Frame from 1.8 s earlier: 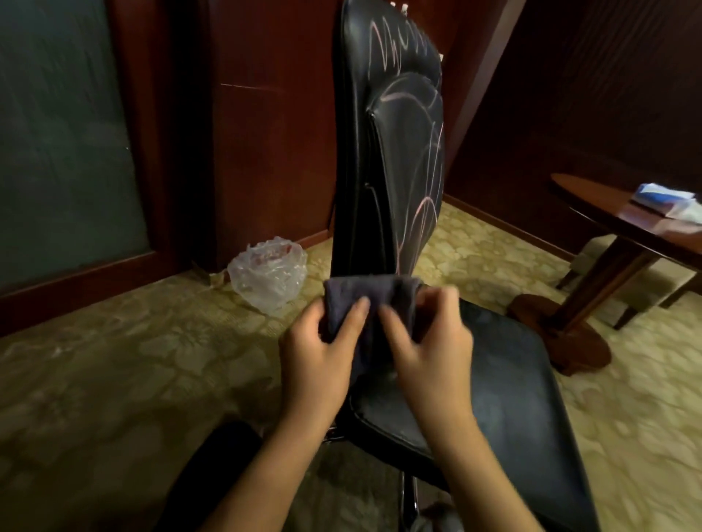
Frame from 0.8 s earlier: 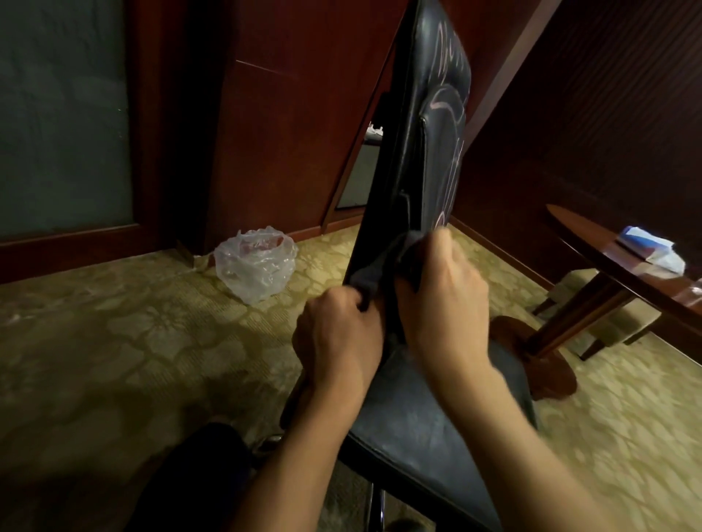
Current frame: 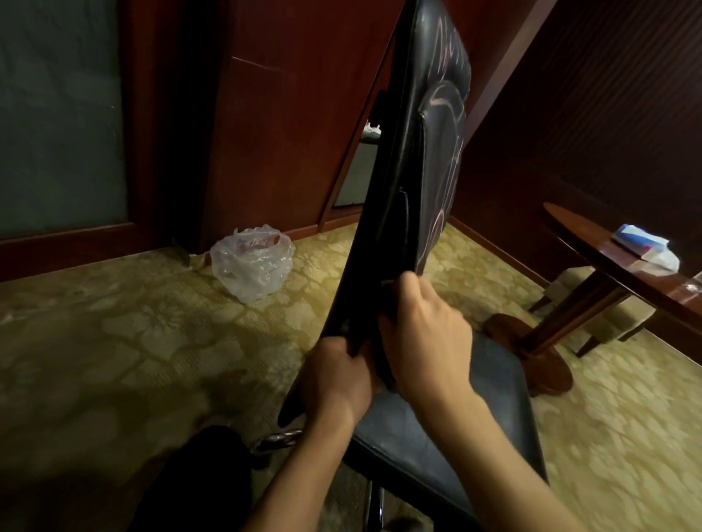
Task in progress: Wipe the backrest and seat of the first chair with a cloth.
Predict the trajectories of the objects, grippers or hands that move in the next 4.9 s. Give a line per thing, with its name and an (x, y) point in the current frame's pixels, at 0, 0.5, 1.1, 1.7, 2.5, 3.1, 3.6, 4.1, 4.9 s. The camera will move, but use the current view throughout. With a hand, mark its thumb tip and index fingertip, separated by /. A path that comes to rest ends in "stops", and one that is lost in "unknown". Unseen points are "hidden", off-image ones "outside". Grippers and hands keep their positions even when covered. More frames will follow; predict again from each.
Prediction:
left hand: (367, 332)/(369, 360) (360, 347)/(350, 382) (361, 354)/(354, 399) (363, 350)/(354, 400) (339, 382)/(349, 389) (319, 382)/(329, 392) (315, 390)/(317, 414) (350, 291)/(348, 302) outside
right hand: (388, 312)/(401, 305) (384, 325)/(399, 326) (385, 348)/(406, 356) (387, 345)/(406, 360) (358, 373)/(376, 384) (343, 355)/(361, 365) (334, 382)/(349, 384) (394, 287)/(421, 288) outside

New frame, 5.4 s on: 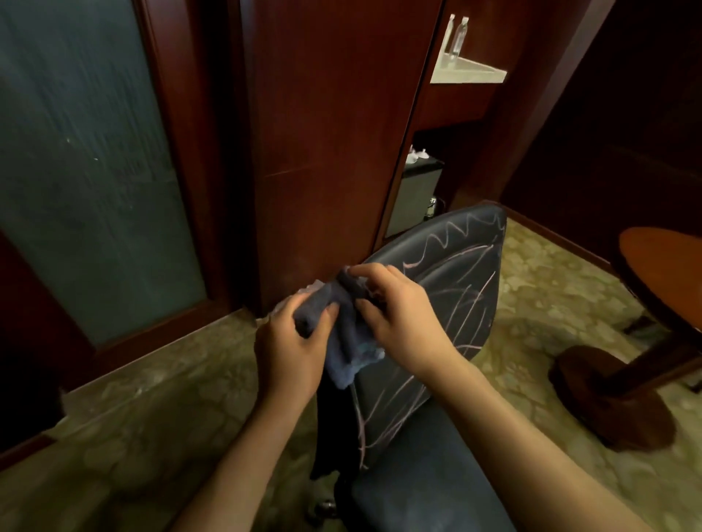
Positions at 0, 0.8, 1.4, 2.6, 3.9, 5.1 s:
left hand: (331, 301)/(320, 296) (372, 200)/(372, 205) (427, 221)/(426, 200) (506, 221)/(510, 213) (585, 244)/(591, 236) outside
right hand: (363, 305)/(348, 270) (405, 205)/(398, 203) (438, 228)/(438, 203) (531, 223)/(531, 212) (626, 248)/(629, 235) outside

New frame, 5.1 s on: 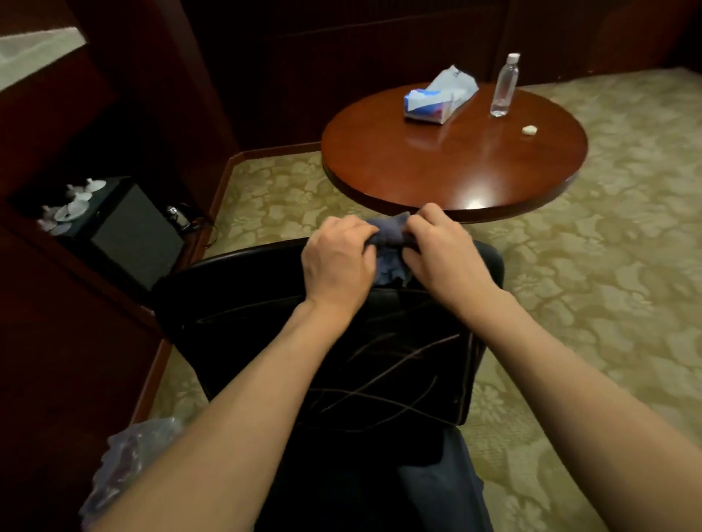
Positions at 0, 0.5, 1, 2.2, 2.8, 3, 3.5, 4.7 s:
left hand: (366, 251)/(369, 239) (377, 244)/(380, 230) (147, 327)/(142, 315) (451, 252)/(453, 241) (467, 233)/(462, 224) (495, 236)/(495, 229) (604, 276)/(610, 265) outside
right hand: (412, 249)/(414, 236) (416, 248)/(421, 230) (177, 306)/(171, 291) (492, 256)/(493, 246) (485, 245)/(492, 243) (509, 254)/(514, 250) (615, 298)/(641, 310) outside

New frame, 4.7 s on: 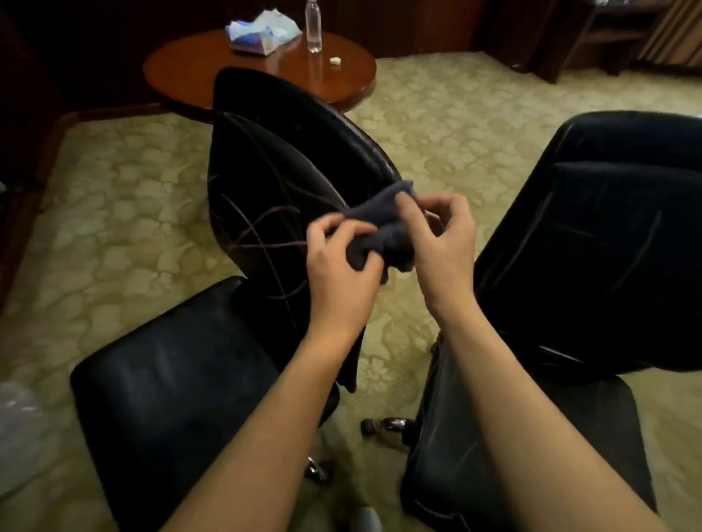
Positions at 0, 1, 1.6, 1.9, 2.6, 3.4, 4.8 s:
left hand: (372, 254)/(373, 231) (366, 351)/(360, 323) (323, 423)/(325, 396) (320, 435)/(319, 413) (329, 416)/(326, 393) (338, 406)/(334, 380) (340, 415)/(337, 396)
right hand: (403, 198)/(417, 202) (376, 316)/(395, 297) (335, 409)/(366, 386) (329, 421)/(350, 426) (339, 399)/(348, 402) (340, 391)/(347, 396) (340, 401)/(338, 406)

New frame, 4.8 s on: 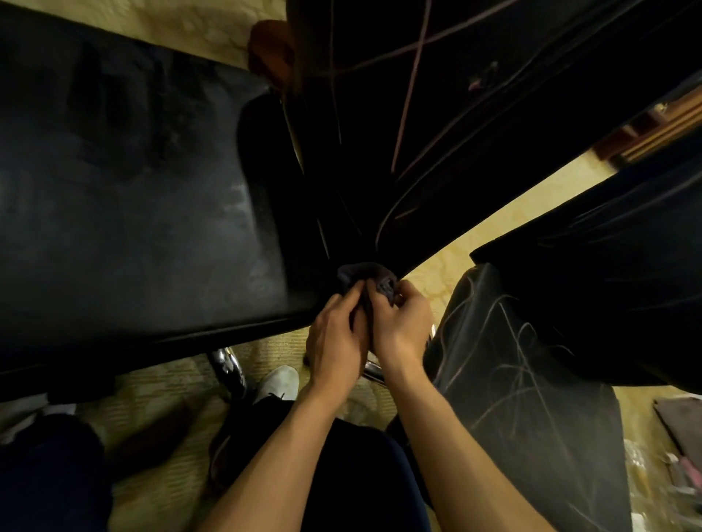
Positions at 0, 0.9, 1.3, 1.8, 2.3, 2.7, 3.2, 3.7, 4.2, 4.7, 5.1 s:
left hand: (360, 302)/(360, 278) (418, 237)/(425, 217) (627, 60)/outside (654, 43)/(641, 29) (452, 202)/(457, 154) (516, 129)/(532, 84) (402, 262)/(401, 228) (381, 255)/(385, 228) (394, 253)/(398, 240) (365, 226)/(368, 210) (460, 111)/(454, 95)
right hand: (373, 281)/(374, 283) (478, 216)/(468, 234) outside outside (479, 186)/(471, 168) (588, 111)/(589, 72) (413, 260)/(409, 258) (396, 243)/(392, 233) (415, 252)/(407, 250) (398, 219)/(396, 222) (505, 102)/(507, 108)

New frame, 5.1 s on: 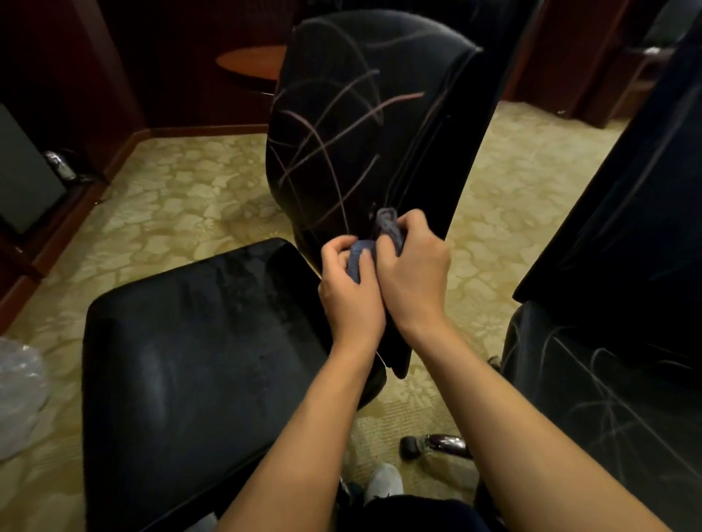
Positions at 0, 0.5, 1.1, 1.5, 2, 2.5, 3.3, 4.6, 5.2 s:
left hand: (366, 247)/(359, 240) (364, 302)/(359, 298) (366, 319)/(362, 314) (370, 318)/(363, 317) (330, 327)/(313, 309) (356, 302)/(355, 291) (336, 244)/(331, 243) (240, 238)/(238, 235) (295, 234)/(291, 234)
right hand: (388, 231)/(392, 233) (385, 284)/(387, 285) (382, 292)/(387, 291) (393, 287)/(396, 286) (370, 306)/(368, 308) (387, 286)/(384, 286) (355, 243)/(356, 243) (264, 229)/(270, 232) (309, 225)/(318, 231)

